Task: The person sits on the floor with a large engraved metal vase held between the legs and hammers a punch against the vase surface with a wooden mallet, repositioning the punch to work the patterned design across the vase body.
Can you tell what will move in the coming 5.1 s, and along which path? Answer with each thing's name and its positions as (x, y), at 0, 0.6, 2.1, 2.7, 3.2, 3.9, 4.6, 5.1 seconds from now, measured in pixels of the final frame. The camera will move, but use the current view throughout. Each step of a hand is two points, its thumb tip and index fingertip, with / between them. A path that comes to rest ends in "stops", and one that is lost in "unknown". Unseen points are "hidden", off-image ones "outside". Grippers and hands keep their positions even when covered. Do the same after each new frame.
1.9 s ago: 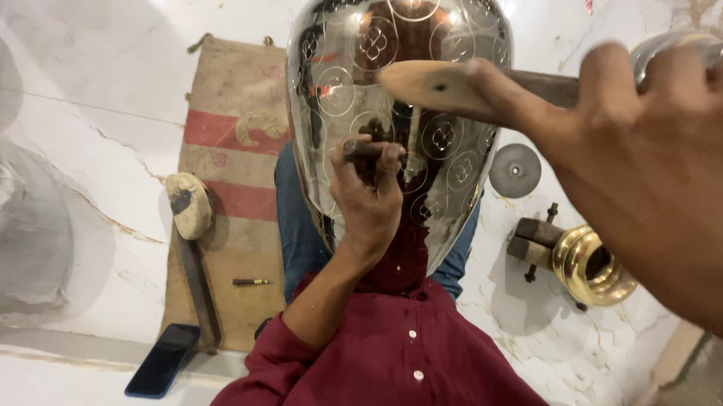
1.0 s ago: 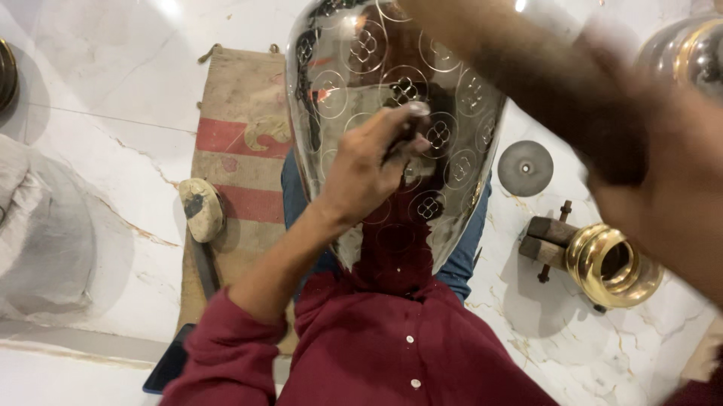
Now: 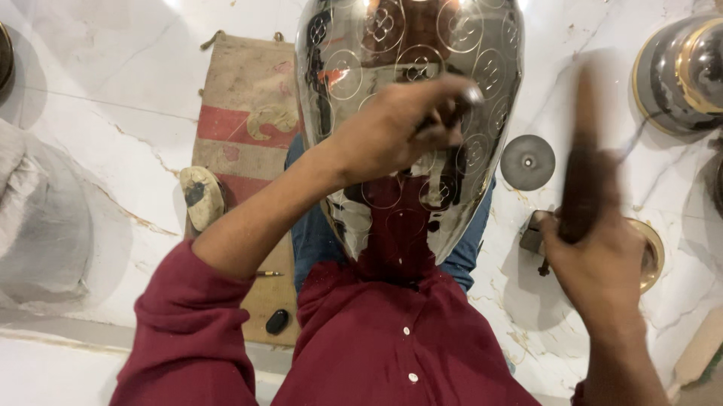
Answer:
flat wooden mallet: (585, 169) (638, 181) (506, 92) (563, 99) (622, 208) (521, 209) (680, 136) (516, 81)
metal punch: (454, 108) (462, 139) (373, 141) (409, 131) (473, 150) (472, 132) (455, 116) (379, 125)
left hand: (456, 129)/(478, 98) (451, 159)/(481, 130) (399, 138)/(379, 124) (428, 143)/(427, 116) (462, 169)/(496, 135) (453, 156)/(493, 120) (443, 140)/(472, 102) (403, 134)/(390, 109)
right hand: (542, 220)/(618, 160) (559, 219)/(613, 164) (537, 128)/(479, 40) (581, 151)/(545, 84) (536, 227)/(571, 213) (507, 238)/(561, 191) (570, 191)/(623, 143) (574, 133)/(513, 39)

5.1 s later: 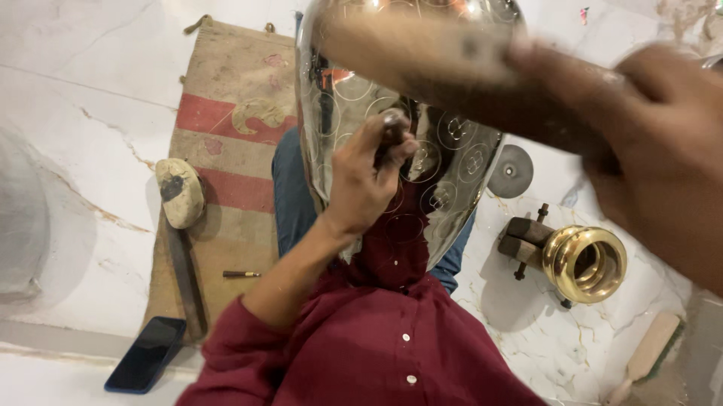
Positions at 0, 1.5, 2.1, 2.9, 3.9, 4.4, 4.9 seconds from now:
large engraved metal vase: (407, 107) (407, 107) (407, 107) (407, 107) (414, 89) (422, 76) (423, 72)
flat wooden mallet: (531, 104) (580, 106) (645, 65) (637, 191) (539, 173) (514, 149) (516, 150)
metal punch: (390, 133) (388, 154) (412, 121) (480, 145) (262, 84) (253, 80) (242, 75)
left hand: (412, 144)/(402, 118) (415, 135)/(395, 110) (437, 132)/(427, 114) (462, 165)/(484, 136) (244, 28)/(256, 25) (297, 38)/(313, 25) (244, 41)/(236, 36)
right hand: (578, 154)/(534, 66) (584, 124)/(503, 55) (611, 132)/(606, 39) (559, 226)/(593, 197) (498, 184)/(529, 164) (492, 151)/(487, 133) (489, 155)/(509, 133)

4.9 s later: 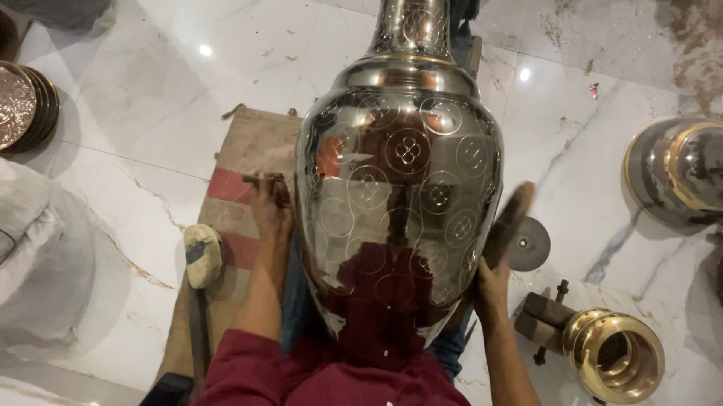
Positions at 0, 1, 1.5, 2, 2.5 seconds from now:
large engraved metal vase: (398, 186) (397, 245) stops
flat wooden mallet: (500, 239) (593, 356) (526, 339) (520, 317) (571, 362)
metal punch: (260, 180) (445, 287) (373, 288) (380, 278) (452, 257)
left hand: (262, 157)/(258, 151) (427, 299)/(463, 278) (393, 286)/(382, 272) (398, 285)/(393, 271) (443, 285)/(467, 247)
right hand: (474, 243)/(495, 221) (524, 351)/(576, 336) (526, 356)/(453, 298) (551, 350)/(483, 289) (507, 363)/(579, 345)

